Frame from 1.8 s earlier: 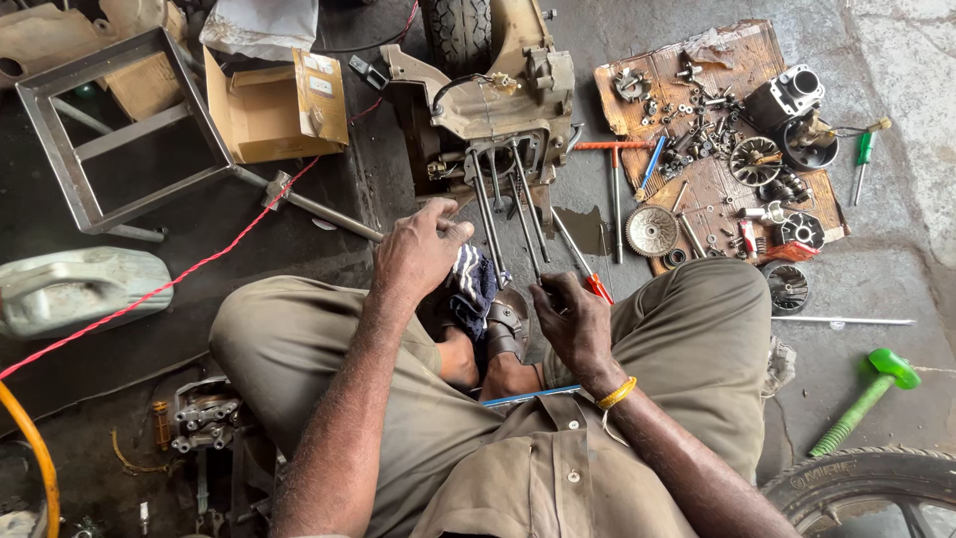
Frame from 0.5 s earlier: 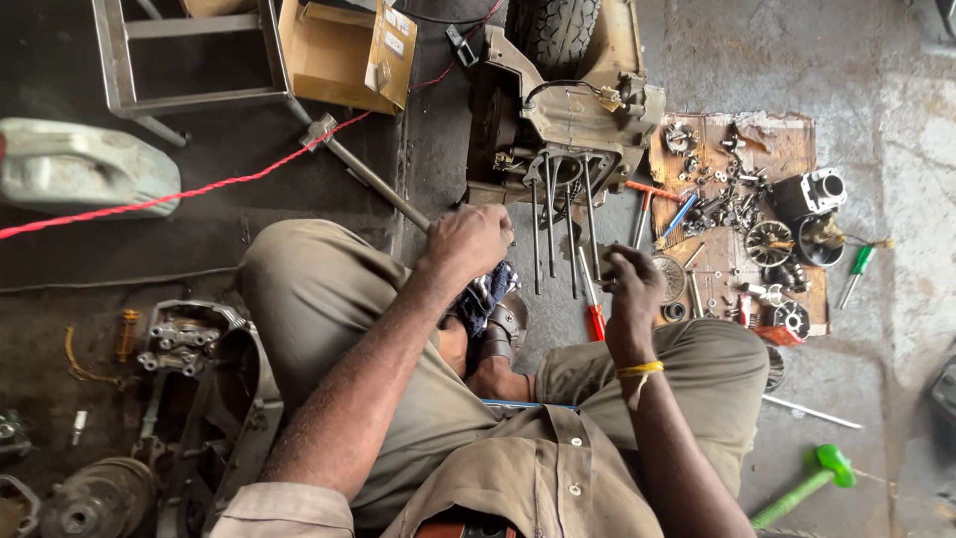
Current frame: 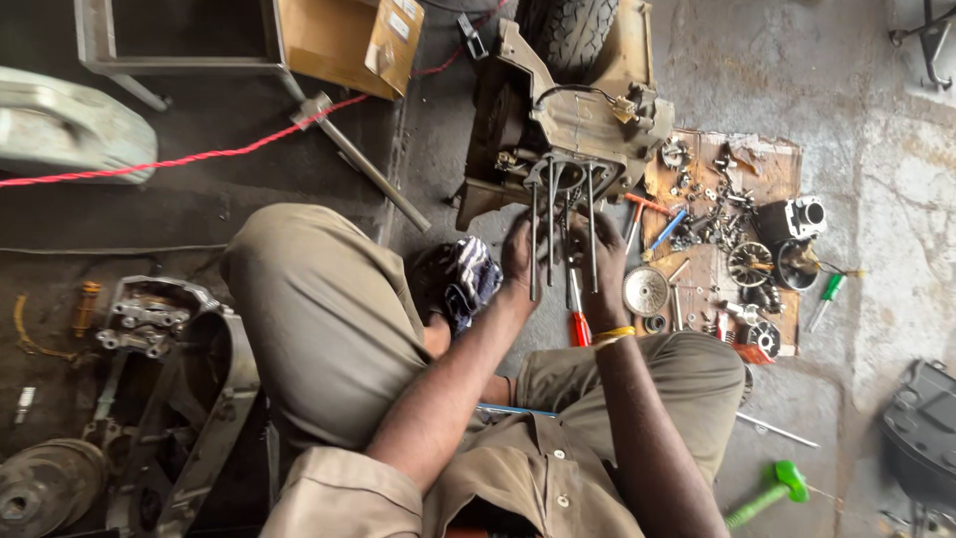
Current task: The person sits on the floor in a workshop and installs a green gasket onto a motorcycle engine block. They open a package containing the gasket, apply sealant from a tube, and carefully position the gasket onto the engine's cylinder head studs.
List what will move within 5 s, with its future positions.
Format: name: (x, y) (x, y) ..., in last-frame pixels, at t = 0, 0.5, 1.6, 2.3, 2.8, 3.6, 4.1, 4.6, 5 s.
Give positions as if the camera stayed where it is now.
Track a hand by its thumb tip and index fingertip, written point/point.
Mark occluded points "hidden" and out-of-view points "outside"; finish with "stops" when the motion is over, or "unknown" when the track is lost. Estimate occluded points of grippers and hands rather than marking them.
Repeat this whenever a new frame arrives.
metal timing chain: hidden hidden hidden hidden hidden (568, 224) (591, 218) stops
left hand: (536, 208)/(551, 208) (531, 215)/(549, 207) (552, 224)/(555, 211) (538, 232)/(534, 225) (544, 237)/(540, 204) (523, 339)/(530, 301) (496, 305)/(501, 291) (501, 306)/(508, 291) (505, 303)/(510, 291)
right hand: (576, 220)/(577, 206) (567, 228)/(573, 202) (561, 227)/(569, 198) (582, 241)/(576, 238) (543, 248)/(547, 210) (577, 294)/(568, 286) (617, 283)/(605, 273) stops

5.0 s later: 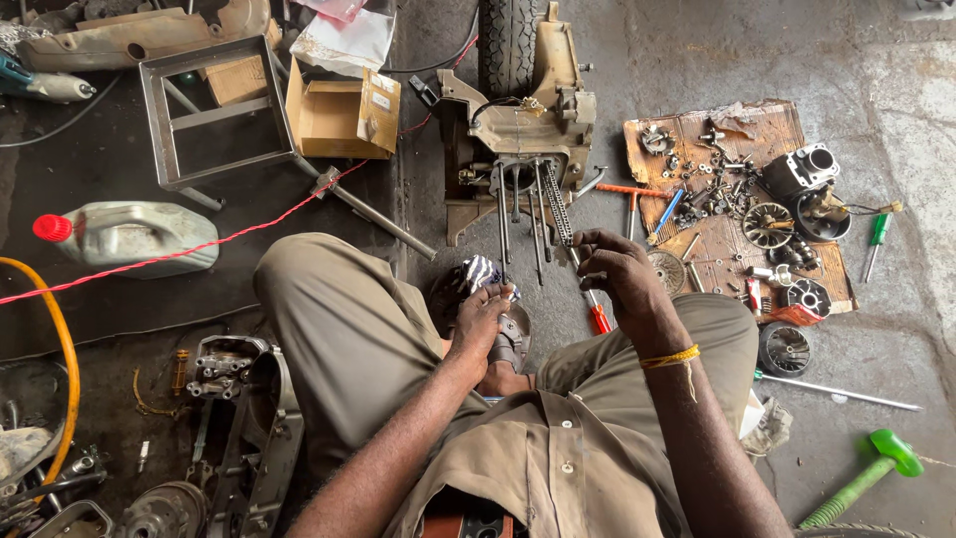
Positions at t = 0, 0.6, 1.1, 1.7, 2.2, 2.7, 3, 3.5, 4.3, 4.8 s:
plastic gasket kit package: (734, 497) (734, 497) (734, 497) (734, 497) (721, 433) (883, 512) outside (898, 372) (736, 381) (765, 385)
left hand: (508, 304)/(512, 293) (509, 320)/(515, 309) (492, 339)/(499, 334) (496, 358)/(502, 356) (483, 353)/(487, 351) (522, 351)/(524, 349) (545, 354)/(546, 350) (589, 273)/(601, 251) (532, 299)/(534, 292) (541, 305)/(544, 296)
right hand: (589, 261)/(576, 245) (556, 324)/(545, 324) (531, 299)/(528, 307) (721, 513)/(720, 504) (677, 506)/(744, 525) outside outside outside (868, 526)/(867, 521) (877, 524)/(892, 501)

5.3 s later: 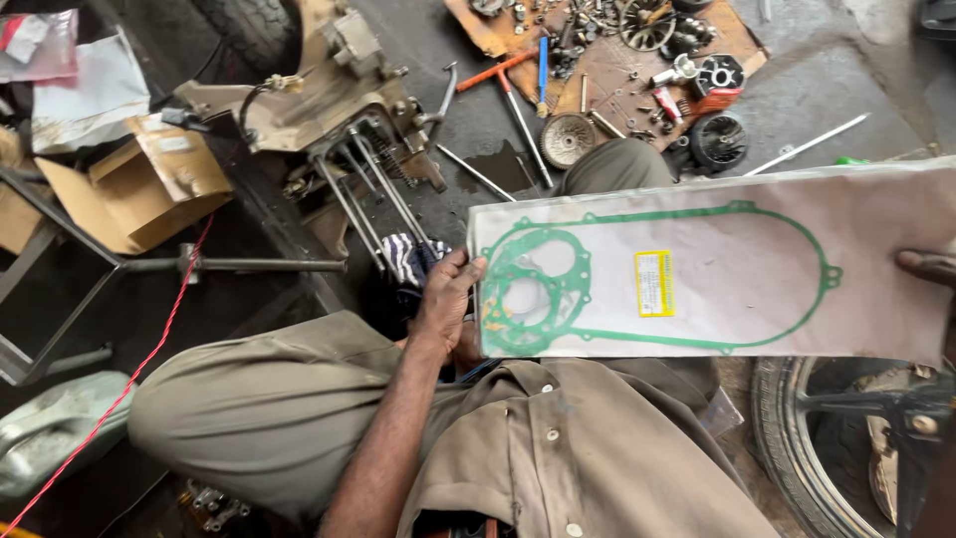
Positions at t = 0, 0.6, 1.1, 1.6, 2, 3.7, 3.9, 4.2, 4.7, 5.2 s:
plastic gasket kit package: (702, 269) (701, 270) (701, 268) (695, 266) (611, 208) (414, 123) (212, 243) (187, 290) (141, 377) (282, 369)
grey rag: (762, 215) (762, 215) (762, 215) (762, 215) (762, 215) (762, 215) (762, 215) (704, 224) (780, 246) (780, 246)
left hand: (483, 262)/(490, 250) (502, 287)/(508, 251) (509, 295)/(511, 241) (503, 262)/(508, 255) (487, 197)/(477, 191) (426, 15)/(422, 9) (227, 188)/(213, 180) unknown
right hand: (885, 264)/(900, 246) (885, 257)/(899, 252) (876, 269)/(885, 260) (867, 266)/(875, 260) (769, 235)/(770, 228) (472, 434)/(444, 404) (619, 305)/(614, 256) (707, 230)/(717, 207) (649, 318)/(654, 321) (718, 273)/(711, 254)

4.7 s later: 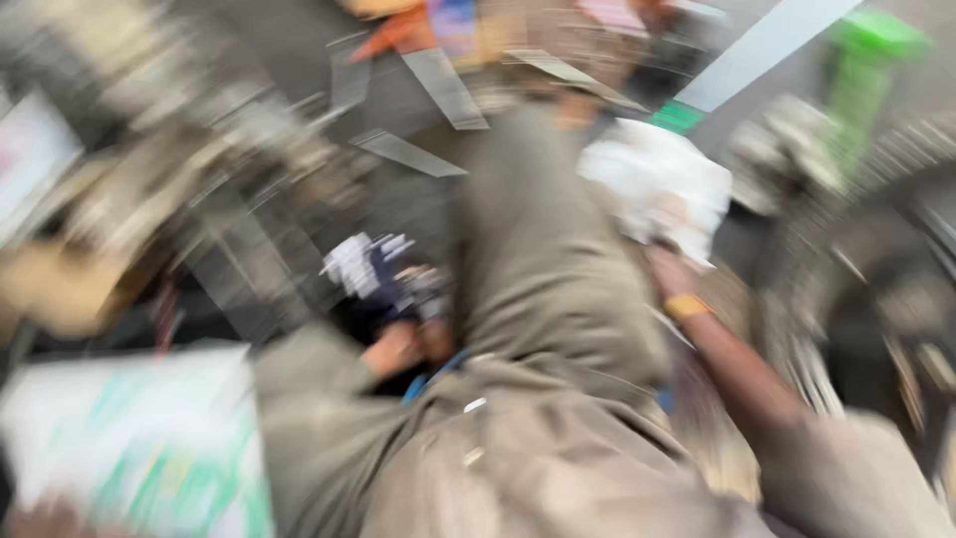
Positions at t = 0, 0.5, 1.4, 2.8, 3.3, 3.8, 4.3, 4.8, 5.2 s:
plastic gasket kit package: (137, 445) (202, 457) (226, 432) (239, 421) (236, 426) (240, 422) (239, 423) (258, 427) (269, 421)
orange-handled scissors: hidden hidden (529, 294) (422, 321) (417, 322) (400, 320) (348, 334) (292, 323) (122, 259)
left hand: (72, 480)/(62, 479) (88, 450)/(77, 440) (329, 371)/(340, 355) (338, 335)/(352, 320) (335, 340)/(352, 326) (349, 348)/(368, 340) (349, 357)/(389, 360) (377, 371)/(408, 374) (389, 389)/(415, 379)
right hand: (636, 261)/(644, 262) (696, 205)/(688, 182) (568, 342)/(549, 306) (438, 387)/(451, 358) (428, 393)/(444, 356) (413, 390)/(421, 354) (362, 404)/(372, 376) (310, 386)/(324, 359) (149, 324)/(169, 279)

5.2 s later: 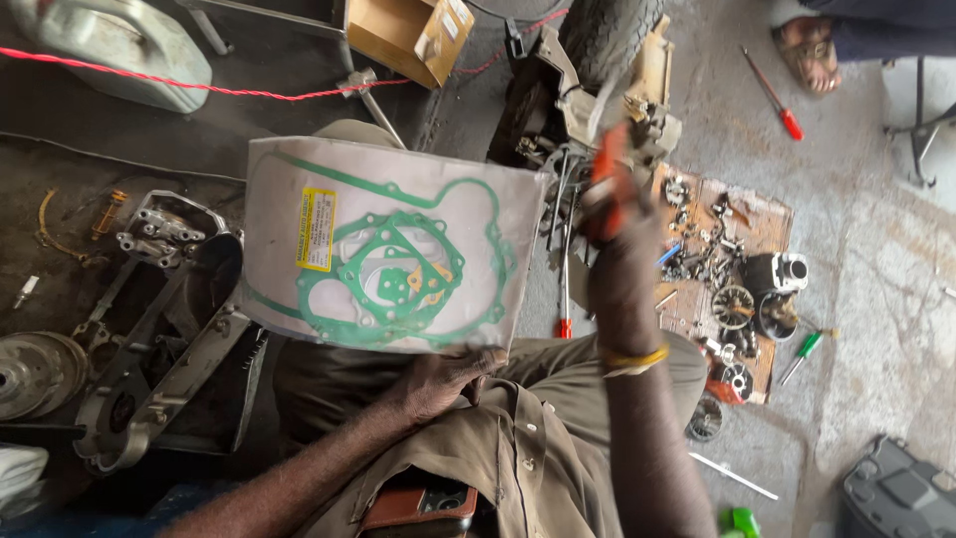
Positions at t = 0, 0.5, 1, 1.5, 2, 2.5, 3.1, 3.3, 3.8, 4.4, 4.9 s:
plastic gasket kit package: (391, 247) (337, 235) (369, 229) (392, 226) (405, 227) (399, 229) (411, 236) (403, 236) (403, 256) (404, 249) (394, 237)
orange-handled scissors: (609, 149) (553, 400) (523, 289) hidden hidden hidden hidden hidden hidden hidden hidden
left hand: (498, 353)/(496, 367) (446, 327)/(453, 339) (480, 328)/(487, 343) (501, 353)/(493, 372) (514, 329)/(493, 289) (499, 310)/(486, 307) (536, 325)/(526, 317) (559, 355)/(555, 335) (446, 293)/(460, 264) (366, 248)/(381, 213) (363, 243)/(377, 211)
right hand: (610, 194)/(604, 183) (577, 445)/(580, 405) (529, 297)/(536, 302) (532, 280)/(525, 290) (533, 274)/(524, 285) (532, 284)/(515, 288) (510, 340)/(519, 304) (519, 342)/(516, 299) (508, 308)/(501, 291) (487, 291)/(478, 278) (491, 278)/(481, 275)

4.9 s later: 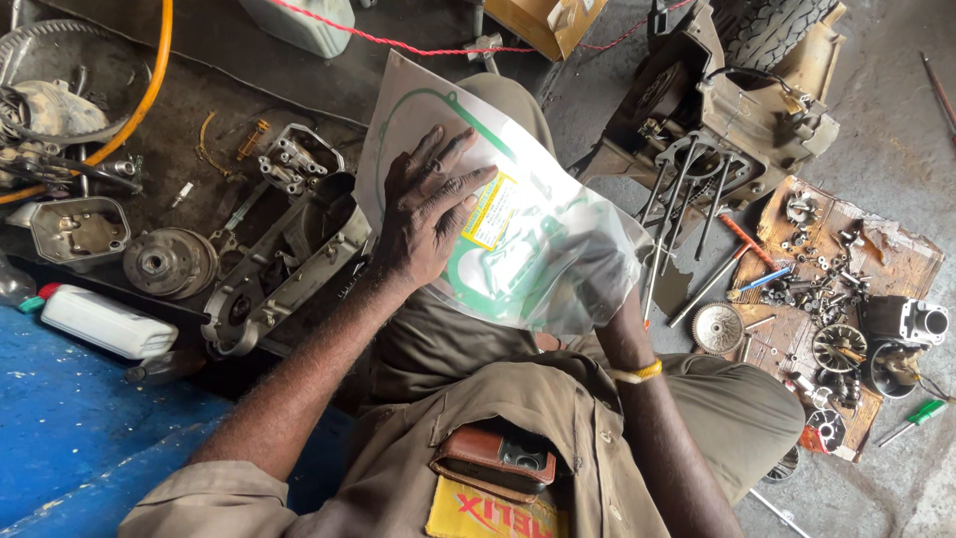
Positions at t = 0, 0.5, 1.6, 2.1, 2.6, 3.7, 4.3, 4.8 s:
plastic gasket kit package: (493, 202) (510, 212) (520, 213) (517, 230) outside outside stops
small green cylinder gasket: hidden hidden (711, 360) (640, 387) outside (712, 424) (665, 345) (664, 341)
red and white sealant tube: (783, 397) (783, 397) (783, 397) (783, 397) (783, 397) (783, 397) (783, 397) (832, 421)
left hand: (471, 200)/(490, 172) (465, 202)/(487, 171) (450, 192)/(470, 163) (433, 193)/(452, 167) (554, 323)/(573, 320) (703, 448)/(727, 406) (674, 337)/(659, 334) (672, 316)/(664, 316)
right hand: (578, 260)/(568, 255) (609, 255)/(606, 238) (788, 341)/(784, 320) (600, 305)/(595, 313) outside (794, 404)/(768, 410) (760, 413)/(760, 417) (844, 428)/(842, 432)

